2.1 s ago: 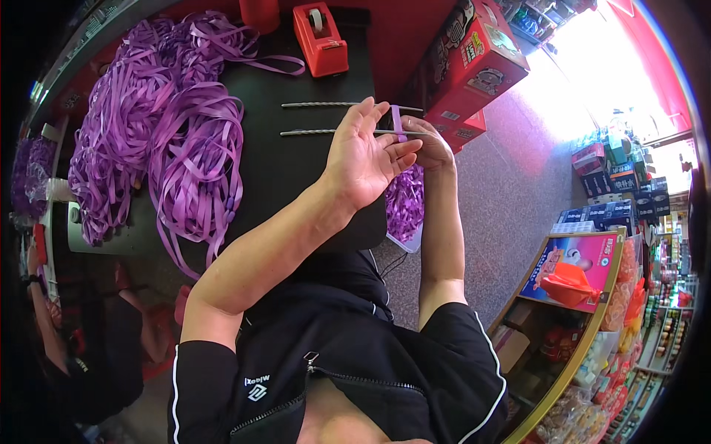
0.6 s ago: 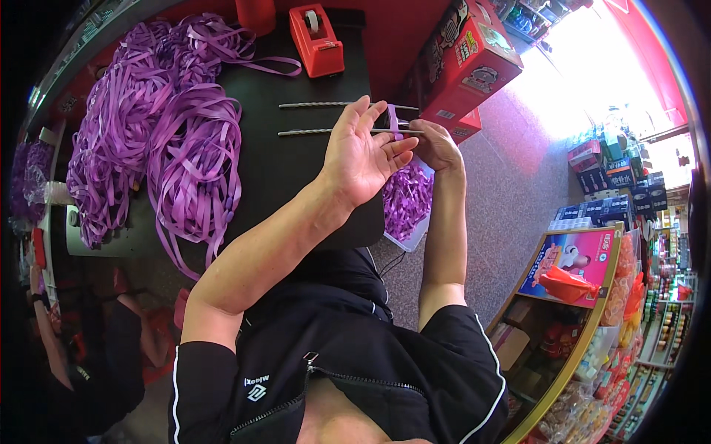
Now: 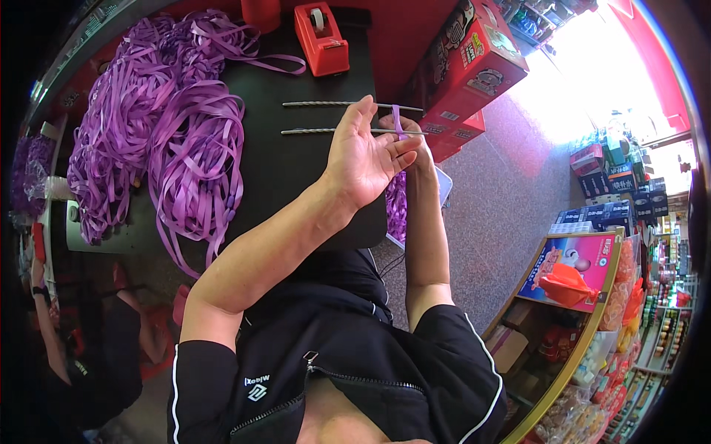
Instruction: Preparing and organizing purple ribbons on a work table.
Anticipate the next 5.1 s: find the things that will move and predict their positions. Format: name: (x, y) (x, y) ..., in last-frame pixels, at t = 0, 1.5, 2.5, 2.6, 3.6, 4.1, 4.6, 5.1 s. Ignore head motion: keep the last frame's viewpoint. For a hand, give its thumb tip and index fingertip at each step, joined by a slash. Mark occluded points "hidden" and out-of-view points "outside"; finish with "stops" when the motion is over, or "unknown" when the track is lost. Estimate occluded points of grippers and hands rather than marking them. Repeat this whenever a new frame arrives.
purple ribbon: (398, 120) (402, 124) (400, 121) (402, 121) (401, 119) (399, 129) (399, 129) (441, 133)
left hand: (366, 99)/(378, 108) (402, 124)/(411, 120) (384, 110)/(410, 119) (383, 109)/(409, 117) (372, 104)/(399, 113) (419, 233)/(429, 223) (378, 239)/(391, 215) (353, 187)/(360, 142)
right hand: (390, 125)/(381, 121) (407, 116)/(418, 115) (410, 122)/(412, 127) (411, 122)/(414, 128) (432, 113)/(410, 122) (406, 121)/(392, 125) (437, 100)/(428, 99) (447, 122)/(441, 120)

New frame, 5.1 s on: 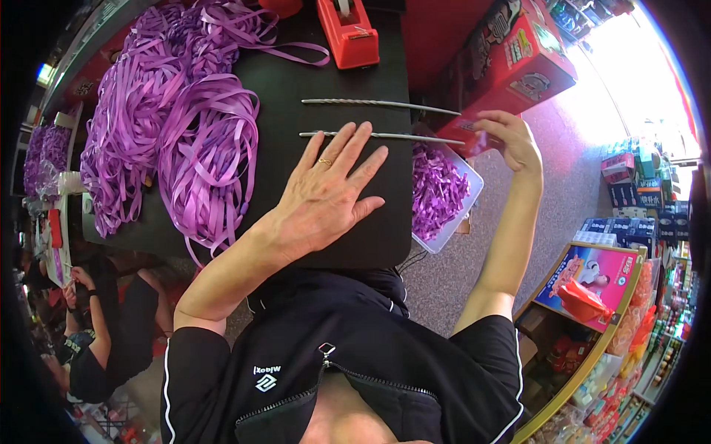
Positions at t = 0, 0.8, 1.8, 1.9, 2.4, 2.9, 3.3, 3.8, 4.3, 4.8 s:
left hand: (375, 200)/(385, 149) (298, 265)/(293, 248) (287, 256)/(285, 240) (270, 255)/(259, 235) (244, 268)/(217, 250) (290, 238)/(289, 229) (296, 247)/(295, 238) (299, 251)/(299, 243) stops
right hand: (483, 125)/(476, 121) (387, 259)/(385, 254) (367, 264)/(369, 260) (367, 264)/(369, 261) (361, 263)/(363, 259) (342, 243)/(341, 234) (360, 242)/(360, 233) (370, 250)/(372, 242) (373, 259)/(376, 250) (371, 259)/(375, 250)

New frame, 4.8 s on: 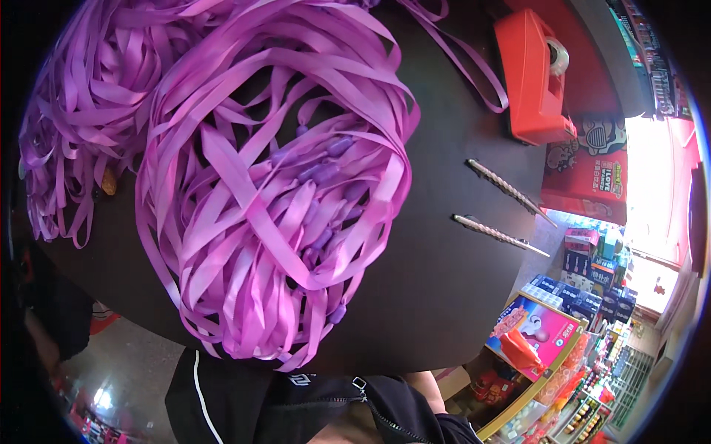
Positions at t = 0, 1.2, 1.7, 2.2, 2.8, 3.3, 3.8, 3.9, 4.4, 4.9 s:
purple ribbon: hidden (315, 295) (357, 377) (461, 381) (555, 263) (530, 232) (532, 210) (531, 206) (526, 212) (519, 206)
left hand: (288, 263)/(288, 252) (298, 305)/(308, 294) (334, 387)/(345, 371) (457, 399)/(478, 376) (580, 249)/(587, 242) (569, 210)/(569, 198) (550, 203)/(548, 191) (552, 199)/(549, 187) (541, 210)/(542, 199) (538, 203)/(532, 190)
right hand: (376, 295)/(381, 286) (353, 299)/(358, 279) (385, 373)/(383, 363) (482, 364)/(484, 349) (558, 270)/(554, 263) (535, 215)/(528, 208) (527, 213)/(517, 203) (526, 212)/(516, 203) (523, 214)/(513, 202) (524, 207)/(526, 189)

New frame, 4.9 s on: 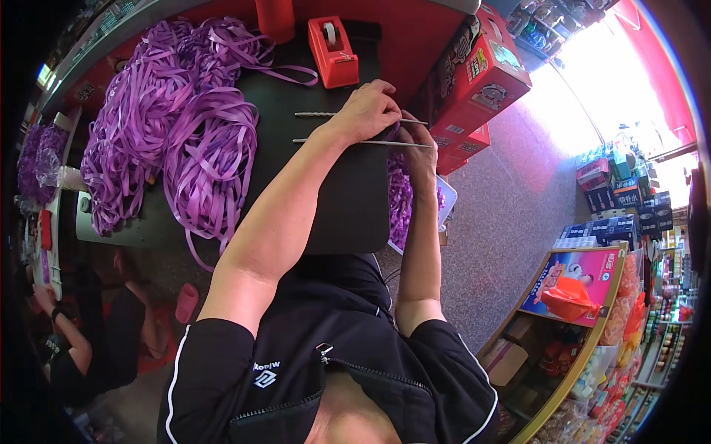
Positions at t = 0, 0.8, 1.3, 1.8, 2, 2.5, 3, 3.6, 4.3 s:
purple ribbon: (397, 131) (386, 152) (378, 156) (383, 174) (400, 191) (435, 207) (448, 198) (442, 123) (417, 213)
right hand: (404, 130)/(403, 118) (379, 185)/(383, 180) (374, 199)/(377, 193) (377, 243)/(378, 235) (399, 277)/(401, 269) (468, 312)/(465, 292) (491, 293)/(484, 270) (535, 91)/(514, 67) (423, 324)/(427, 294)

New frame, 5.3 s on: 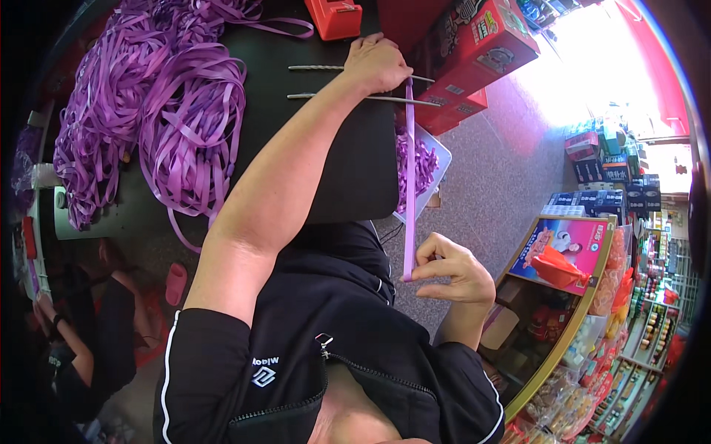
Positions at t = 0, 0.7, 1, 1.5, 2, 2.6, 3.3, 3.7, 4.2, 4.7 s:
purple ribbon: (410, 178) (404, 172) (419, 179) (427, 45) (394, 85) (403, 134) (416, 64) (406, 90) (407, 95) (410, 98)
left hand: (409, 73)/(400, 70) (406, 70)/(397, 69) (405, 71)/(398, 70) (396, 77)/(398, 74) (383, 82)/(389, 78) (394, 78)/(401, 74) (396, 79)/(401, 74) (397, 76)/(402, 70) (393, 74)/(400, 65) (410, 77)/(407, 91)
right hand: (422, 302)/(414, 279) (410, 278)/(407, 266) (436, 291)/(432, 278) outside (393, 39)/(380, 45) (410, 192)/(400, 190) (446, 26)/(420, 29) (413, 83)/(403, 81) (430, 107)/(409, 113) (440, 80)/(410, 108)

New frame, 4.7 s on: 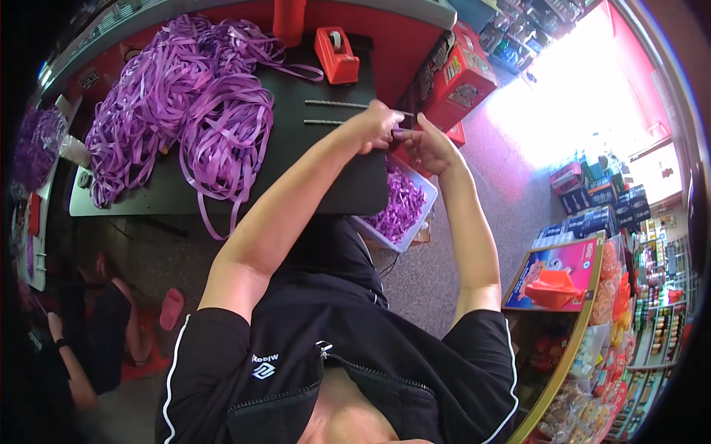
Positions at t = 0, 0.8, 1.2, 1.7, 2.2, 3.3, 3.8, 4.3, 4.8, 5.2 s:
small piece of clear tape: hidden hidden hidden hidden (361, 60) (395, 93) (407, 108) (413, 101) (412, 102) (414, 110)
left hand: (397, 113)/(395, 125) (388, 83)/(404, 106) (394, 86)/(427, 93) (388, 88)/(418, 98) (384, 86)/(408, 101) (384, 89)/(406, 93) (401, 99)/(405, 102) (404, 98)/(410, 103) stops
right hand: (420, 114)/(398, 138) (377, 38)/(377, 44) (351, 39)/(356, 50) (360, 41)/(365, 50) (368, 59)/(367, 66) (410, 84)/(403, 95) (415, 100)/(410, 109) (427, 98)/(418, 108) (428, 98)/(418, 105) (424, 110)/(417, 116)

